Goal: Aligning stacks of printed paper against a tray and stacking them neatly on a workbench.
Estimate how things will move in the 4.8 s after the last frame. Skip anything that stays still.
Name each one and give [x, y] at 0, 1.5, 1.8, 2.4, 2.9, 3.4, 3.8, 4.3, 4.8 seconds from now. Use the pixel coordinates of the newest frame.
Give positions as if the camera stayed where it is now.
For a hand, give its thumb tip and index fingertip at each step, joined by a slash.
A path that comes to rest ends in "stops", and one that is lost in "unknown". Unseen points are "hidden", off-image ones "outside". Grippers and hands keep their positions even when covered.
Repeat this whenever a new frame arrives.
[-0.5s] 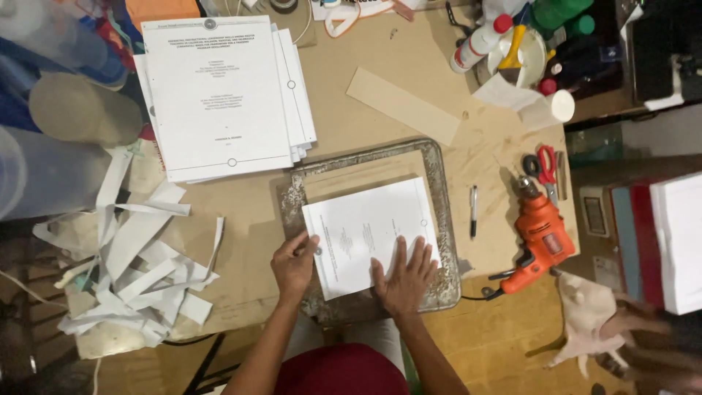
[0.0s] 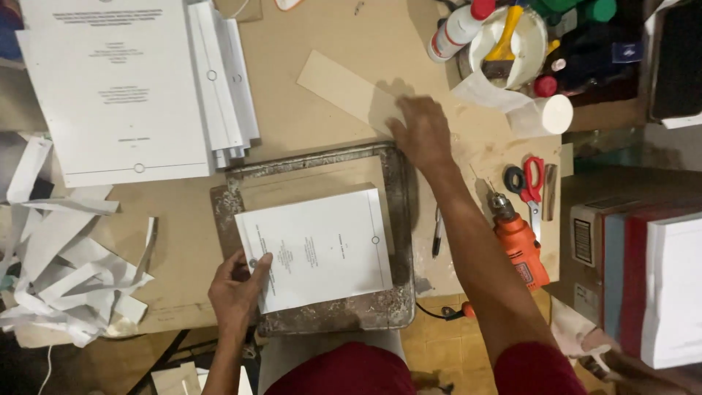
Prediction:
thick stack of printed white pages: [315, 249] [313, 254] [313, 254] [315, 251] [312, 257] [302, 270] [340, 255] [315, 263] [306, 262]
beige cardboard strip: [356, 95] [421, 115] stops
left hand: [265, 258]/[246, 251] [261, 260]/[240, 250] [257, 260]/[237, 251] [265, 286]/[243, 277] [275, 304]/[268, 285] [234, 292]/[219, 264] [281, 287]/[239, 258] [249, 304]/[223, 270] [192, 292]/[228, 266]
right hand: [390, 124]/[398, 103] [388, 259]/[387, 241] [379, 244]/[386, 248] [387, 242]/[395, 251] [314, 211]/[321, 164] [344, 261]/[355, 255] [368, 245]/[379, 217] [363, 257]/[371, 225] [360, 247]/[367, 224]

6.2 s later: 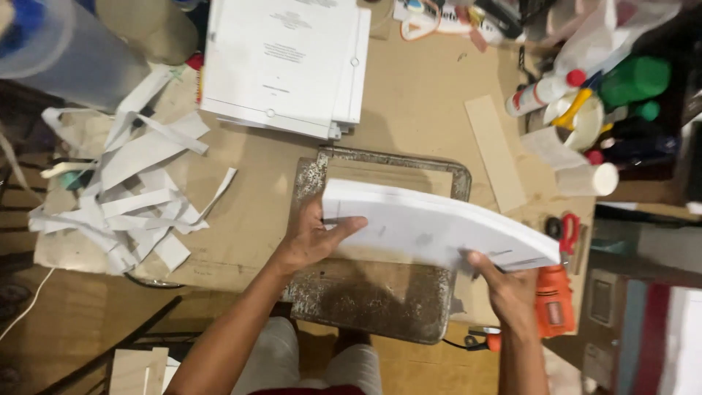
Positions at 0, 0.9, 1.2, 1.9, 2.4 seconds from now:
thick stack of printed white pages: [433, 227] [423, 214] [420, 208] [472, 200] [445, 206]
left hand: [363, 220]/[361, 209] [353, 209]/[350, 194] [355, 210]/[352, 190] [381, 202]/[381, 180] [369, 202]/[366, 180]
right hand: [470, 253]/[484, 236] [447, 230]/[456, 221] [452, 228]/[464, 185] [466, 225]/[495, 193] [440, 223]/[454, 207]

